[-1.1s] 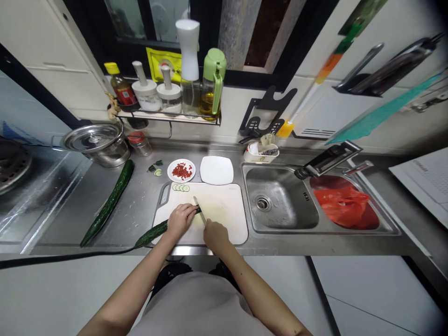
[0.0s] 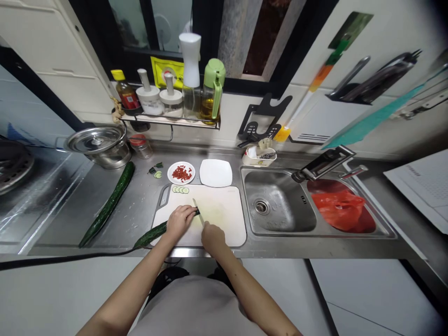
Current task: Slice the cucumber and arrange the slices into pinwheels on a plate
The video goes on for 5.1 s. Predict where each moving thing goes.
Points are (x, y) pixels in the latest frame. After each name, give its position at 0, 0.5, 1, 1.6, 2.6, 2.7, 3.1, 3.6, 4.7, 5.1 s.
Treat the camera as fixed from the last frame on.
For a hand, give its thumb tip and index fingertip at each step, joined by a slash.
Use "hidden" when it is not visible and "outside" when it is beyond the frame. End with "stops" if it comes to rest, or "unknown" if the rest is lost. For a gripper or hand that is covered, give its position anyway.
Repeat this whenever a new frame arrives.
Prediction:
kitchen knife with black handle: (201, 217) (204, 224) (200, 215) (202, 218) (214, 214) (214, 214) (215, 214) (219, 214) (226, 211) (224, 211)
thin round cucumber slice: hidden hidden hidden hidden hidden (204, 201) (202, 201) (202, 199) (189, 190) (190, 190)
left hand: (194, 212)/(197, 209) (194, 212)/(197, 209) (194, 212)/(197, 209) (194, 212)/(198, 210) (192, 213)/(194, 208) (190, 209)/(191, 206) (199, 203)/(200, 198) (198, 198)/(199, 198) (187, 194)/(185, 190) (186, 198)/(184, 197)
right hand: (208, 230)/(206, 229) (211, 235)/(209, 234) (206, 226)/(205, 225) (208, 229)/(206, 228) (219, 222)/(219, 220) (219, 224)/(220, 216) (221, 225)/(221, 211) (226, 226)/(227, 214) (232, 221)/(233, 212) (231, 220)/(231, 213)

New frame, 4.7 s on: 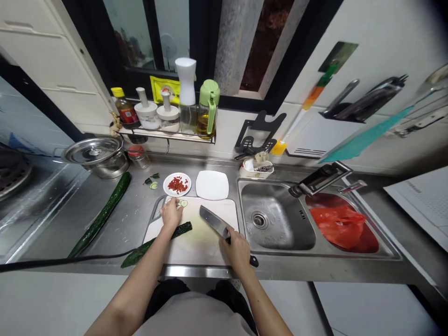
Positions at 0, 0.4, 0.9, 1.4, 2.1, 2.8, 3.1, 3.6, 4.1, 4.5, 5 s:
kitchen knife with black handle: (220, 227) (218, 226) (217, 226) (215, 224) (214, 225) (206, 229) (198, 232) (196, 233) (194, 231) (195, 235) (193, 230)
left hand: (181, 206)/(179, 203) (180, 211)/(178, 210) (189, 230)/(186, 224) (185, 232)/(185, 224) (186, 230)/(188, 223) stops
right hand: (226, 238)/(227, 228) (225, 236)/(225, 228) (224, 234)/(223, 235) (221, 232)/(221, 234) (222, 235)/(220, 234) (212, 239)/(212, 239) (204, 243)/(204, 243) (201, 243)/(201, 243) (199, 244)/(198, 243) (202, 252)/(200, 251) (200, 246)/(197, 244)

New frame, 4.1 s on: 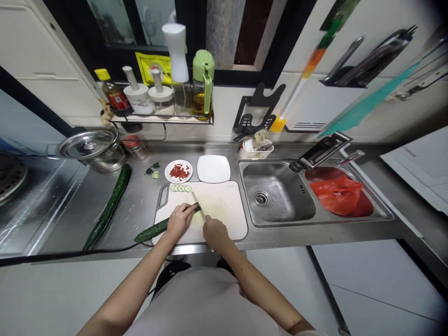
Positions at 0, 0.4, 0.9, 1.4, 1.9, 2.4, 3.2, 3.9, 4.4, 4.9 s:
kitchen knife with black handle: (202, 213) (204, 216) (201, 212) (200, 212) (200, 210) (200, 211) (208, 216) (208, 220) (218, 217) (217, 215)
cucumber with cut end: (162, 226) (162, 226) (161, 227) (160, 227) (160, 224) (160, 224) (159, 233) (153, 227) stops
thin partial cucumber slice: hidden hidden hidden hidden hidden hidden (202, 204) (181, 196) (154, 175) (155, 175)
left hand: (193, 212)/(197, 206) (193, 212)/(197, 206) (193, 212)/(197, 206) (193, 212)/(197, 206) (193, 212)/(197, 206) (193, 212)/(197, 206) (188, 215)/(188, 212) (181, 196)/(181, 196) (155, 177)/(154, 175) (155, 176)/(150, 172)
right hand: (208, 224)/(207, 223) (212, 230)/(210, 229) (209, 226)/(206, 224) (208, 224)/(206, 222) (208, 223)/(206, 222) (207, 222)/(205, 221) (218, 227)/(216, 211) (218, 232)/(216, 215) (226, 230)/(225, 216) (224, 225)/(223, 216)

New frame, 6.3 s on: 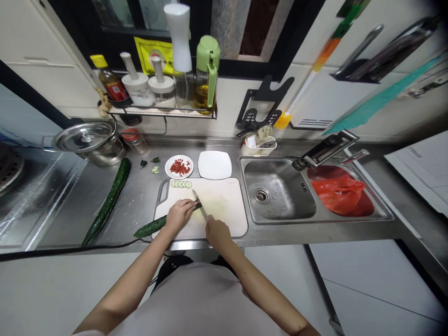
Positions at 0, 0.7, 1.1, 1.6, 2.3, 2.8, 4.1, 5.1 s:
kitchen knife with black handle: (204, 212) (201, 209) (201, 209) (201, 209) (201, 208) (201, 209) (212, 209) (226, 209)
thin round cucumber slice: hidden hidden hidden hidden hidden hidden (203, 198) (193, 188)
left hand: (194, 207)/(198, 204) (194, 207)/(198, 204) (194, 206)/(198, 205) (195, 206)/(198, 205) (194, 206)/(198, 205) (194, 206)/(198, 205) (189, 200)/(189, 194) (190, 188)/(191, 185)
right hand: (210, 224)/(209, 222) (209, 223)/(207, 221) (211, 224)/(207, 221) (210, 223)/(206, 221) (209, 223)/(206, 220) (209, 223)/(206, 220) (219, 220)/(218, 207) (232, 220)/(233, 209)

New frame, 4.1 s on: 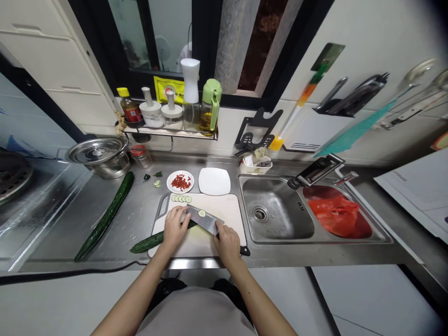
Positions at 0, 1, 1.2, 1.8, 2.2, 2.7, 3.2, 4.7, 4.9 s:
kitchen knife with black handle: (210, 224) (224, 225) (224, 224) (223, 223) (222, 222) (218, 223) (208, 224) (198, 218) (196, 215)
thin round cucumber slice: (202, 213) (192, 202) stops
left hand: (188, 214)/(189, 209) (189, 203)/(191, 199) (187, 200)/(188, 197) (189, 197)/(190, 198) (178, 200)/(179, 198) (185, 218)/(186, 217) (193, 225)/(196, 221) stops
right hand: (217, 236)/(216, 223) (230, 237)/(231, 225) (230, 236)/(231, 225) (229, 234)/(231, 225) (227, 233)/(228, 223) (223, 232)/(223, 226) (212, 232)/(212, 234) (203, 229)/(202, 227) (202, 227)/(200, 225)

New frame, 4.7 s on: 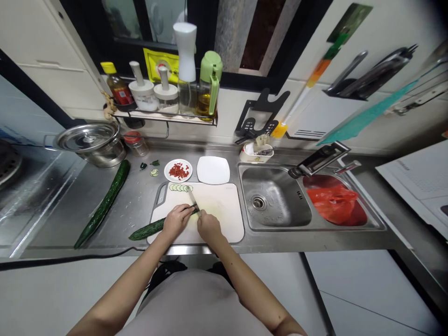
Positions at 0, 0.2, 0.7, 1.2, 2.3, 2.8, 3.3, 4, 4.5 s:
kitchen knife with black handle: (197, 207) (195, 204) (202, 220) (197, 211) (196, 210) (198, 214) (196, 210) (200, 218) (195, 206)
right hand: (202, 218)/(201, 216) (200, 216)/(199, 213) (208, 233)/(206, 231) (205, 225)/(201, 222) (203, 223)/(201, 222) (205, 228)/(202, 226) (203, 224)/(201, 222) (208, 231)/(205, 228) (201, 218)/(199, 216)

